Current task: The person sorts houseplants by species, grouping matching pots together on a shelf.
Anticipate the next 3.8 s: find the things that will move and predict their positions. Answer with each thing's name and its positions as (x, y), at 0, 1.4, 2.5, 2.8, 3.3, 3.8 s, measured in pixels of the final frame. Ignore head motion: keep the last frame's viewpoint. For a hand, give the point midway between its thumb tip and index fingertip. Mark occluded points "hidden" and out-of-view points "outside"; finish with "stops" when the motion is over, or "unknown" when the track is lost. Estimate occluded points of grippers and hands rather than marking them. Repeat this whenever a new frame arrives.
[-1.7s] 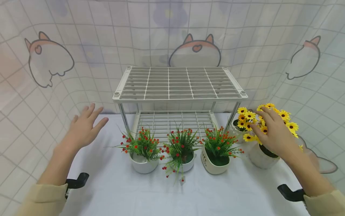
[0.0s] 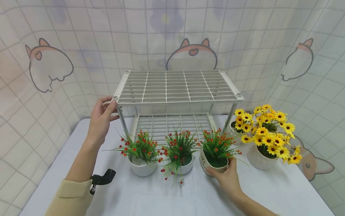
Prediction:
red-flowered plant in cream 'Life' pot: (216, 157) (217, 139) (175, 89) (166, 77) (150, 71) (139, 67)
right hand: (214, 157) (217, 143) (180, 99) (170, 86) (155, 78) (143, 74)

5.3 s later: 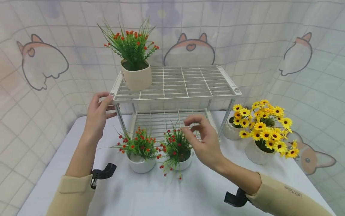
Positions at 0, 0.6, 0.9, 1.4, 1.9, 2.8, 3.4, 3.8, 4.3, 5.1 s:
red-flowered plant in small round white pot: (178, 152) (178, 152) (178, 152) (178, 152) (182, 151) (190, 133) (188, 105) (190, 79) (180, 67) (176, 62)
right hand: (184, 126) (203, 141) (191, 150) (182, 153) (185, 153) (196, 137) (193, 111) (191, 90) (184, 77) (179, 69)

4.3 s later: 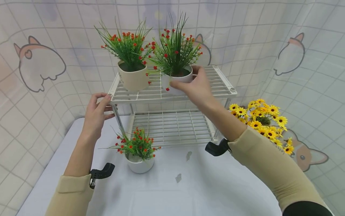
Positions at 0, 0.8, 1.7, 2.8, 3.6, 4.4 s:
red-flowered plant in ribbed white pot: (139, 154) (139, 154) (139, 154) (139, 154) (138, 153) (147, 154)
right hand: (180, 77) (175, 70) (177, 104) (156, 151) (141, 151) (149, 151)

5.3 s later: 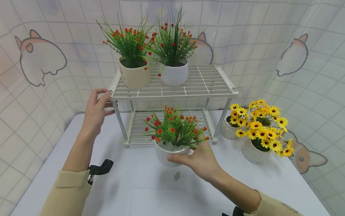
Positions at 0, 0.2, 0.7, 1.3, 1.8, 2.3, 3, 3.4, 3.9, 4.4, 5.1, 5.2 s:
red-flowered plant in ribbed white pot: (173, 140) (182, 132) (202, 106) (220, 69) (219, 59) (216, 56) stops
right hand: (172, 139) (180, 133) (200, 110) (218, 75) (219, 64) (214, 61) (225, 76) (226, 107) (228, 134) (236, 148) (257, 150) (259, 149)

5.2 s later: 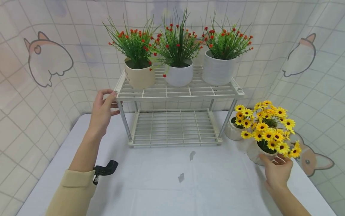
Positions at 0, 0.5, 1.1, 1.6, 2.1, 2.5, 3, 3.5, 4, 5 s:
yellow sunflowers in white textured pot: (266, 145) (266, 145) (267, 146) (261, 144) (238, 144) (218, 145) (192, 136) (174, 129) (161, 125) (145, 121)
right hand: (265, 151) (265, 144) (266, 146) (257, 142) (233, 142) (212, 143) (192, 136) (175, 130) (164, 126) (150, 122)

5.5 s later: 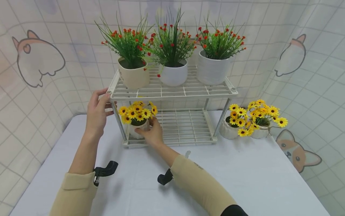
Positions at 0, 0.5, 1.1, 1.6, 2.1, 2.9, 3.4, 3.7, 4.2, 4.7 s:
yellow sunflowers in squat white pot: (233, 121) (233, 121) (233, 121) (233, 121) (233, 121) (233, 122) (233, 121) (233, 121) (234, 125) (235, 134)
right hand: (143, 122) (147, 130) (166, 139) (185, 143) (212, 140) (234, 128) (232, 123) (232, 123) (234, 126) (234, 133)

